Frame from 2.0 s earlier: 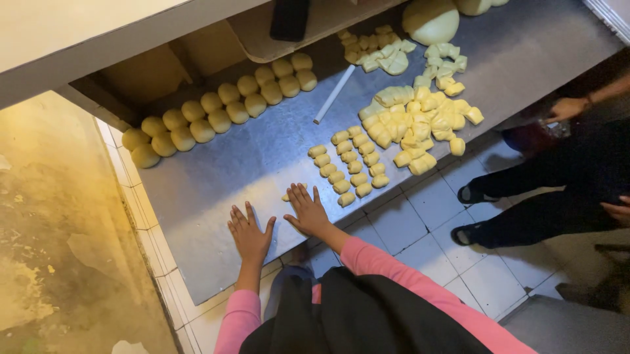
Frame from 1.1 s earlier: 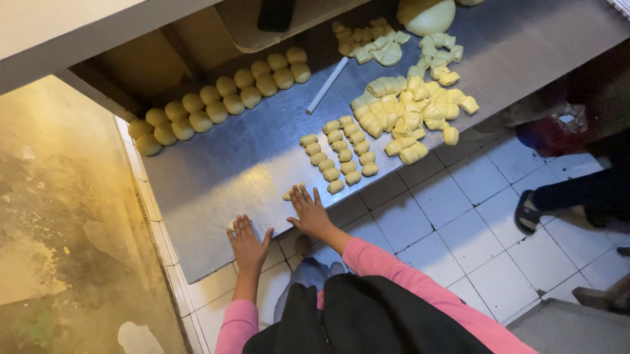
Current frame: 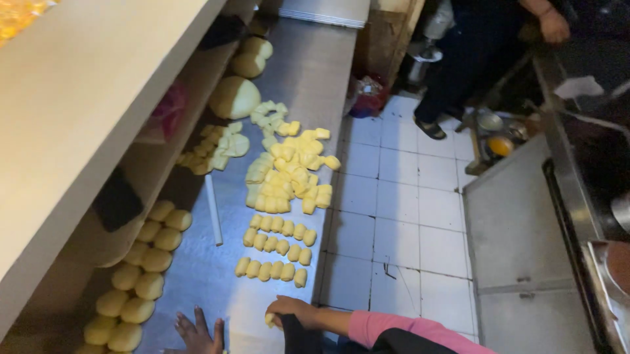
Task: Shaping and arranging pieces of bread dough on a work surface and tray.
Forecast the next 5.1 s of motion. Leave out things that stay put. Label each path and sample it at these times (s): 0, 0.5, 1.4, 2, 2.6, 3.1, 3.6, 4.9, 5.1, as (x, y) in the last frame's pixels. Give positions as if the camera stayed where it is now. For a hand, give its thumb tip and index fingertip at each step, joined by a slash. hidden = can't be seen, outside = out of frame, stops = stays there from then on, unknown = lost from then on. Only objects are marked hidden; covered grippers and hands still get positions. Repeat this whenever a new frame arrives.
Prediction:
small yellow dough piece: hidden (206, 328) (214, 295) (219, 275) (220, 268) (219, 318) (228, 320) (328, 295) (336, 293)
small yellow dough piece: (271, 319) (317, 306) (381, 340) (386, 344) (387, 350) (385, 343) (383, 324) (364, 305) (365, 298)
left hand: (222, 318)/(195, 303) (205, 286)/(181, 274) (235, 318)/(218, 296) (233, 279)/(213, 259) (231, 269)/(215, 253) (230, 321)/(218, 300) (230, 331)/(226, 309) (335, 295)/(337, 297) (337, 288)/(341, 288)
right hand: (277, 323)/(270, 320) (323, 287)/(307, 313) (382, 327)/(376, 332) (385, 329)/(380, 335) (383, 341)/(384, 343) (381, 333)/(380, 334) (377, 326)/(378, 320) (365, 305)/(366, 298) (367, 299)/(365, 295)

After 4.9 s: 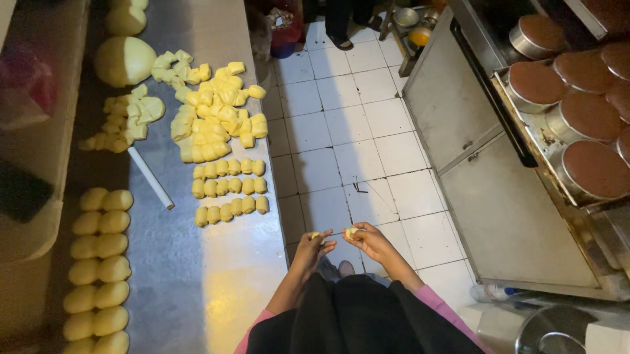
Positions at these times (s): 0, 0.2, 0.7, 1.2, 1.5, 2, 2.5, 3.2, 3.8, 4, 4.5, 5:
small yellow dough piece: (316, 237) (323, 232) (324, 234) (318, 240) (321, 238) (321, 230) (318, 231) (315, 238) (303, 240) (312, 243) (313, 242) (320, 236)
left hand: (322, 233)/(325, 235) (322, 227)/(326, 226) (324, 229)/(328, 231) (316, 224)/(317, 236) (319, 225)/(319, 237) (320, 232)/(322, 226) (319, 232)/(318, 225) (309, 228)/(313, 234) (316, 232)/(312, 240) (307, 228)/(310, 240) (305, 226)/(312, 237) (316, 230)/(319, 231)
right hand: (352, 232)/(351, 226) (353, 226)/(350, 224) (350, 223)/(346, 222) (349, 225)/(345, 221) (351, 224)/(342, 221) (355, 217)/(344, 216) (350, 224)/(350, 221) (351, 223)/(351, 222) (350, 218)/(355, 226) (351, 217)/(354, 224) (351, 218)/(349, 222) (344, 225)/(346, 225)

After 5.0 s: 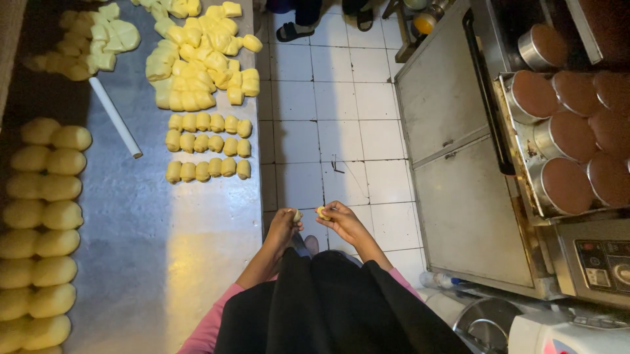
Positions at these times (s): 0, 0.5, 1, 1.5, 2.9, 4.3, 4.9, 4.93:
small yellow dough piece: (296, 216) (284, 216) (213, 278) hidden hidden hidden hidden hidden
small yellow dough piece: (323, 212) (324, 213) (266, 230) hidden hidden hidden hidden hidden
left hand: (293, 209)/(296, 211) (286, 211)/(279, 206) (204, 274)/(211, 270) (225, 310)/(215, 291) (220, 251)/(195, 245) (220, 263)/(195, 254) (229, 255)/(207, 247) (225, 253)/(203, 245)
right hand: (324, 209)/(326, 209) (320, 208)/(322, 204) (268, 233)/(258, 228) (257, 252)/(239, 244) (241, 260)/(226, 245) (231, 242)/(216, 221) (230, 255)/(210, 239) (227, 251)/(207, 234)

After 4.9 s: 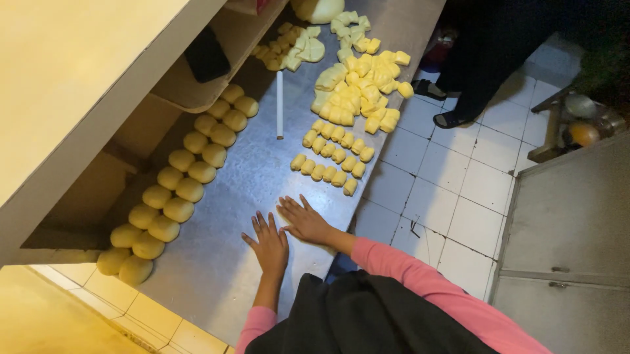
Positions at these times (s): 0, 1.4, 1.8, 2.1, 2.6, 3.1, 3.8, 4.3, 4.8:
left hand: (281, 229)/(269, 213) (288, 261)/(279, 241) (276, 232)/(263, 214) (272, 270)/(265, 248) (280, 226)/(266, 210) (291, 252)/(280, 233) (294, 268)/(287, 245) (263, 238)/(249, 221) (294, 250)/(283, 229)
right hand: (286, 228)/(279, 206) (307, 245)/(296, 226) (299, 217)/(295, 195) (321, 231)/(313, 212) (291, 223)/(287, 200) (294, 250)/(282, 232) (306, 252)/(291, 235) (300, 223)/(295, 202) (295, 248)/(285, 227)

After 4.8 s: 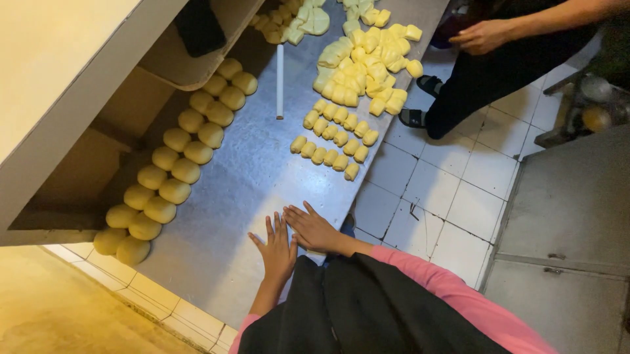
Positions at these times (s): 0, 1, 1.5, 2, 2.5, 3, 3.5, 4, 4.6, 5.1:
small yellow dough piece: hidden (311, 213) (311, 213) hidden hidden hidden (317, 204) (327, 212) (332, 209) (337, 207)
left hand: (293, 237)/(282, 216) (287, 222)/(273, 205) (271, 243)/(262, 224) (287, 235)/(280, 219) (288, 211)/(274, 194) (284, 199)/(268, 181) (284, 230)/(274, 213) (301, 267)/(298, 246) (311, 204)/(299, 185) (276, 226)/(269, 204)
right hand: (294, 236)/(284, 214) (304, 184)/(301, 156) (353, 114)/(351, 103) (303, 227)/(295, 221) (306, 231)/(299, 225) (305, 230)/(299, 225) (320, 200)/(314, 195) (326, 193)/(328, 205) (335, 187)/(339, 207) (333, 188)/(338, 205)

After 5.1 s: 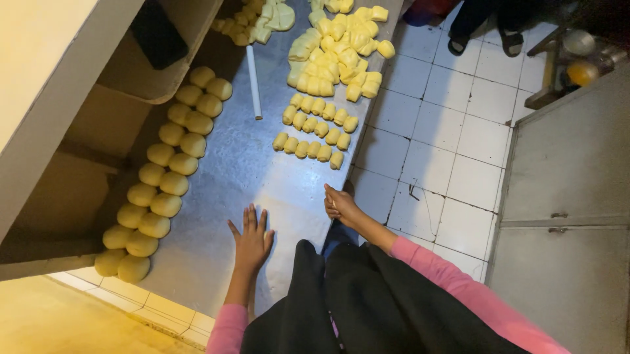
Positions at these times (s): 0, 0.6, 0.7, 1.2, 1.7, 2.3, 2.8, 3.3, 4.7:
left hand: (273, 230)/(263, 210) (311, 225)/(301, 205) (305, 217)/(295, 199) (284, 209)/(272, 193) (291, 237)/(294, 220) (291, 208)/(279, 192) (291, 201)/(270, 186) (301, 251)/(282, 231) (314, 237)/(292, 219)
right hand: (325, 185)/(332, 201) (320, 192)/(316, 198) (321, 195)/(317, 197) (320, 204)/(317, 200) (321, 210)/(315, 201) (289, 209)/(277, 191) (293, 199)/(288, 178) (316, 236)/(308, 212) (317, 240)/(308, 215)

